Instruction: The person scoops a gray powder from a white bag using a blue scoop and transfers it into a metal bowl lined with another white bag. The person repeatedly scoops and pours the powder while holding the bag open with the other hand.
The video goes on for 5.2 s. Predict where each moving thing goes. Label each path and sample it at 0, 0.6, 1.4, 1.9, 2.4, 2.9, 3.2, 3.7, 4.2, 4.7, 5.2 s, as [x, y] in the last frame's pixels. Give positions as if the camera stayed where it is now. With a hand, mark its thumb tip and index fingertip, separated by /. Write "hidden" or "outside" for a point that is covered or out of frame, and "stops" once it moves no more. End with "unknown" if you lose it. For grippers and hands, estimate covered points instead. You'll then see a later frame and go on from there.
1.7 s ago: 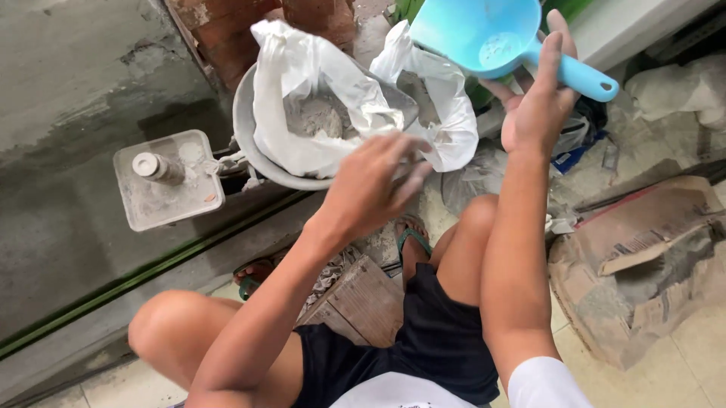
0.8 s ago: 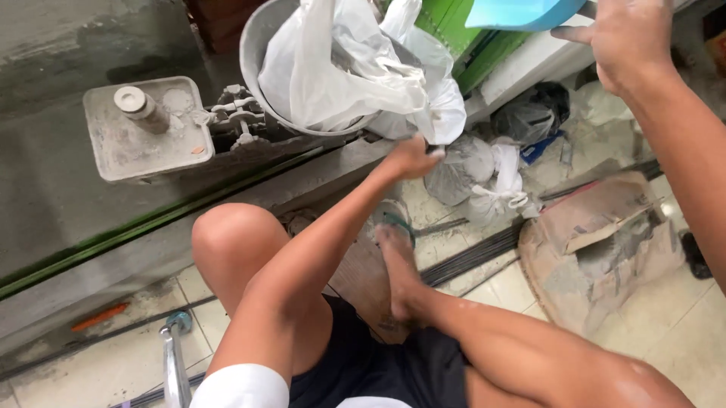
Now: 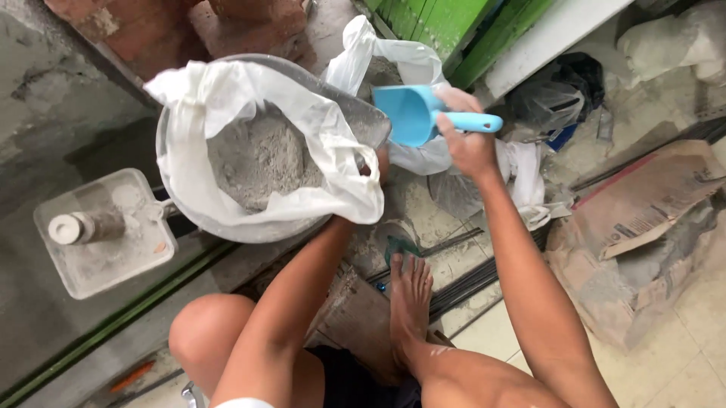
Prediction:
blue plastic scoop: [420, 113] [401, 94] [397, 113] [419, 111] [478, 94] [510, 55] [432, 81] [305, 132] [344, 118] [488, 61] [426, 99]
white plastic liner bag: [263, 145] [263, 145] [263, 145] [263, 145] [263, 145] [264, 144] [241, 154] [215, 182] [237, 158] [235, 146] [235, 146]
white plastic powder supply bag: [391, 91] [383, 108] [383, 122] [394, 117] stops
left hand: [383, 147]/[371, 152] [373, 187]/[361, 192] [362, 219]/[372, 205] [419, 239]/[406, 199] [222, 124]/[119, 46] [146, 98]/[149, 117] [109, 112]/[120, 88] [99, 140]/[133, 110] [110, 125]/[114, 109] [355, 214]/[321, 153] [410, 255]/[423, 224]
right hand: [439, 113]/[438, 93] [409, 98]/[408, 87] [406, 111]/[406, 97] [438, 111]/[436, 99] [516, 100]/[505, 80] [579, 70]/[552, 32] [505, 78]/[464, 34] [336, 133]/[323, 96] [390, 156]/[382, 112] [533, 87]/[544, 61] [427, 112]/[431, 91]

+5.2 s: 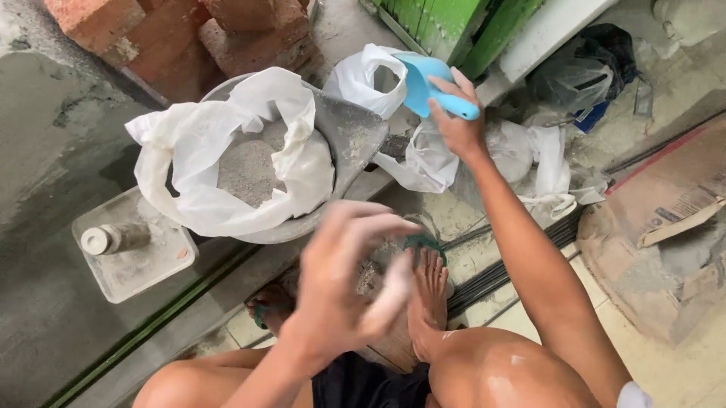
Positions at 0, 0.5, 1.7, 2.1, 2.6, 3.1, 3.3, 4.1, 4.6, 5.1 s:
blue plastic scoop: [429, 88] [407, 110] [434, 112] [488, 101] [483, 44] [303, 117] [275, 137] [203, 210] [250, 127] [317, 56]
white plastic liner bag: [236, 159] [236, 159] [236, 159] [236, 159] [236, 159] [225, 191] [220, 194] [224, 218] [241, 210] [247, 157]
white plastic powder supply bag: [397, 119] [392, 118] [393, 109] [406, 150] stops
left hand: [395, 246]/[405, 215] [405, 166]/[388, 177] [397, 167]/[391, 179] [420, 169]/[417, 167] [279, 210]/[264, 183] [135, 182]/[147, 196] [127, 184]/[148, 166] [102, 207]/[130, 212] [184, 224]/[174, 211] [281, 196]/[270, 217]
right hand: [430, 102]/[432, 80] [414, 117]/[412, 101] [461, 113]/[456, 101] [534, 109]/[526, 92] [560, 49]/[533, 18] [354, 80]/[329, 70] [298, 106]/[284, 96] [225, 229]/[171, 191] [276, 107]/[288, 13] [402, 52]/outside

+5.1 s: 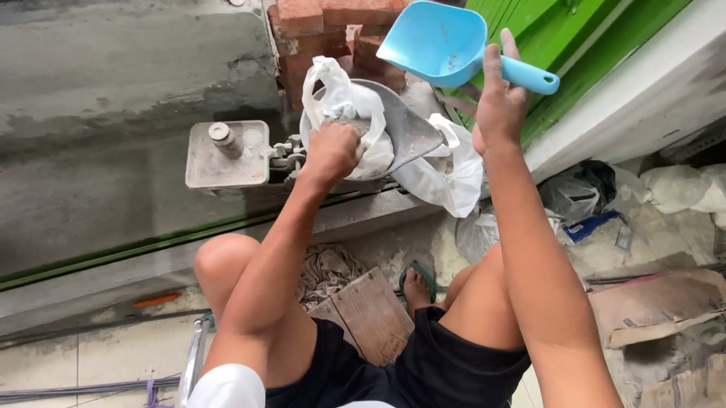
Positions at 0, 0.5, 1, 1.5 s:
blue plastic scoop: [448, 48] [508, 86] [521, 114] [488, 141]
white plastic powder supply bag: [448, 168] [448, 168] [464, 169] [440, 168]
left hand: [368, 141]/[353, 154] [402, 103]/[395, 98] [465, 153]/[457, 147] [440, 149]/[437, 148]
right hand: [496, 49]/[511, 31] [551, 106]/[556, 98] [547, 119]/[556, 109] [501, 148]/[508, 138]

